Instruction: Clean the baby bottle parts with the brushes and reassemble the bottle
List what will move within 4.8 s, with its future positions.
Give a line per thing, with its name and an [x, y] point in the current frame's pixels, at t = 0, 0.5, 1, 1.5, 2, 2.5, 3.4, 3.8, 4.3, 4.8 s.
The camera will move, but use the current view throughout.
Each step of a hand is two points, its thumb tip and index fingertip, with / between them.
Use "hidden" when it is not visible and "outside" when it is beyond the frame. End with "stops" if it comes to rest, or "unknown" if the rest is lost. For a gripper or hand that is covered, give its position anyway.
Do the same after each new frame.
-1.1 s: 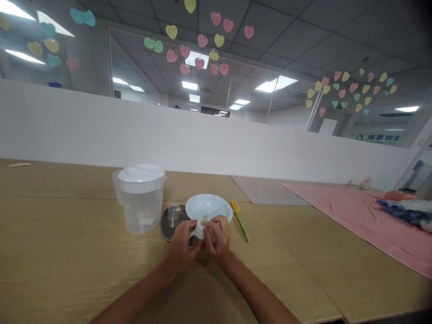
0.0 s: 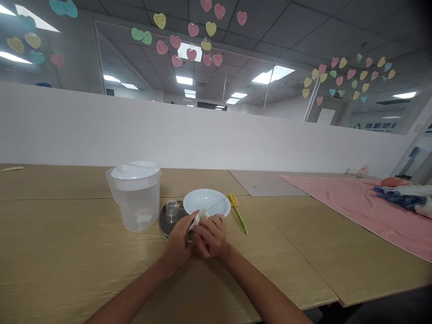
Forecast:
clear dome bottle cap: [171, 211] [171, 211] [171, 211] [171, 211] [171, 211] [171, 211] [171, 211] [175, 215] [175, 216] [187, 216]
left hand: [197, 232]/[199, 214] [196, 234]/[199, 216] [195, 234]/[197, 217] [196, 236]/[196, 217] [202, 233]/[198, 216] [198, 234]/[197, 216] [178, 213]/[175, 202] [181, 218]/[177, 205] [178, 216]/[176, 215] unknown
right hand: [199, 234]/[194, 230] [194, 243]/[185, 237] [194, 244]/[186, 238] [196, 243]/[188, 237] [203, 224]/[203, 207] [197, 218]/[201, 213] [198, 222]/[203, 217] [198, 221]/[202, 218] [199, 223]/[202, 213] [197, 241]/[196, 227]

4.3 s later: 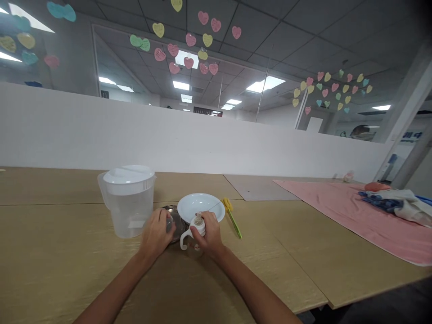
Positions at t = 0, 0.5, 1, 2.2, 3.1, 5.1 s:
clear dome bottle cap: [168, 221] [180, 221] [195, 221] [199, 218] [197, 221] hidden
right hand: [193, 228]/[196, 218] [190, 247]/[190, 233] [193, 227]/[201, 209] [198, 225]/[203, 207] [195, 230]/[203, 206] unknown

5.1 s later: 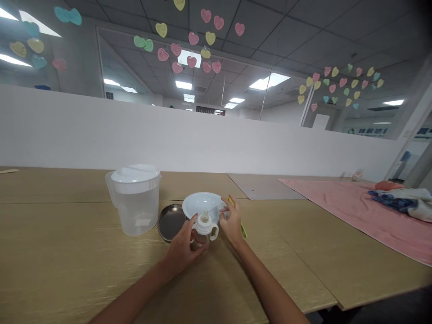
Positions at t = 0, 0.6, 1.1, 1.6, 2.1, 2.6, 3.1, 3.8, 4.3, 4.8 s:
white bottle collar ring: [204, 223] [206, 223] [205, 222] [205, 225] [209, 230] [210, 230] [210, 229] [208, 228] stops
left hand: [204, 244]/[198, 216] [202, 245]/[199, 216] [203, 246]/[201, 217] [205, 249]/[202, 220] [212, 251]/[206, 226] [214, 251]/[208, 225] [213, 250]/[208, 226] [212, 249]/[204, 229] [203, 239]/[198, 216] [211, 242]/[205, 225]

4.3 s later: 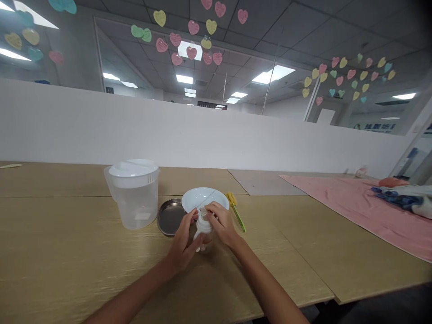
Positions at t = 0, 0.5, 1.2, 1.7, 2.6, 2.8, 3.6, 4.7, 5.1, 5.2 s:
translucent bottle nipple: [204, 213] [207, 214] [207, 216] [207, 215] [207, 211] [217, 205] [224, 202] hidden hidden hidden
left hand: [201, 233]/[197, 211] [209, 236]/[203, 220] [209, 238]/[203, 221] [209, 237]/[202, 221] [208, 242]/[206, 225] [207, 240]/[205, 224] [206, 240]/[204, 223] [207, 239]/[202, 217] stops
right hand: [206, 212]/[201, 215] [201, 213]/[208, 217] [203, 207]/[210, 219] [203, 210]/[202, 215] [209, 201]/[204, 208] [221, 193]/[211, 201] [226, 193]/[221, 197] [203, 225]/[201, 216] [217, 219]/[210, 207] [211, 223]/[206, 209]

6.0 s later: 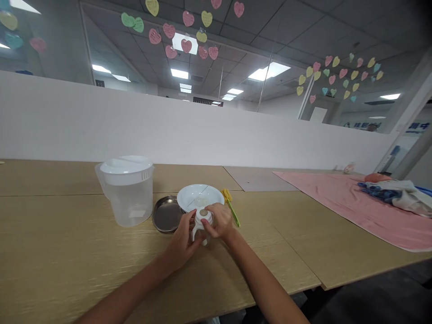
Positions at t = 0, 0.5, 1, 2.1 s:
white bottle collar ring: [204, 214] [218, 192] hidden [206, 207]
right hand: [203, 219]/[203, 211] [218, 196]/[220, 190] [210, 204]/[205, 203] [231, 186]/[224, 192]

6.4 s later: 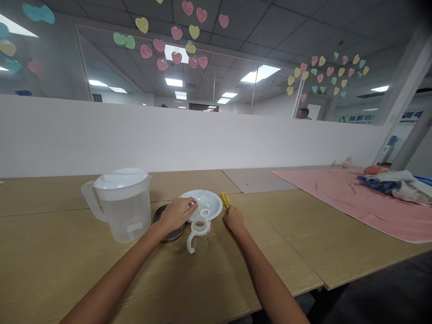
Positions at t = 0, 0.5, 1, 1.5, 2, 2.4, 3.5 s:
translucent bottle nipple: hidden hidden [198, 190] [193, 182] [187, 177] [187, 182] hidden
yellow sponge brush with green handle: [229, 209] [230, 208] [221, 193] [215, 195] [209, 198] [206, 203] [212, 200]
left hand: [196, 205]/[195, 208] [205, 206]/[199, 217] [204, 197]/[203, 191] [199, 184]/[200, 186] [192, 177]/[193, 176] [189, 183]/[189, 184] [199, 210]/[203, 201]
right hand: [230, 214]/[228, 211] [230, 214]/[229, 211] [225, 202]/[222, 193] [221, 205]/[216, 198] [216, 207]/[210, 200] [215, 210]/[209, 204] [220, 207]/[214, 200]

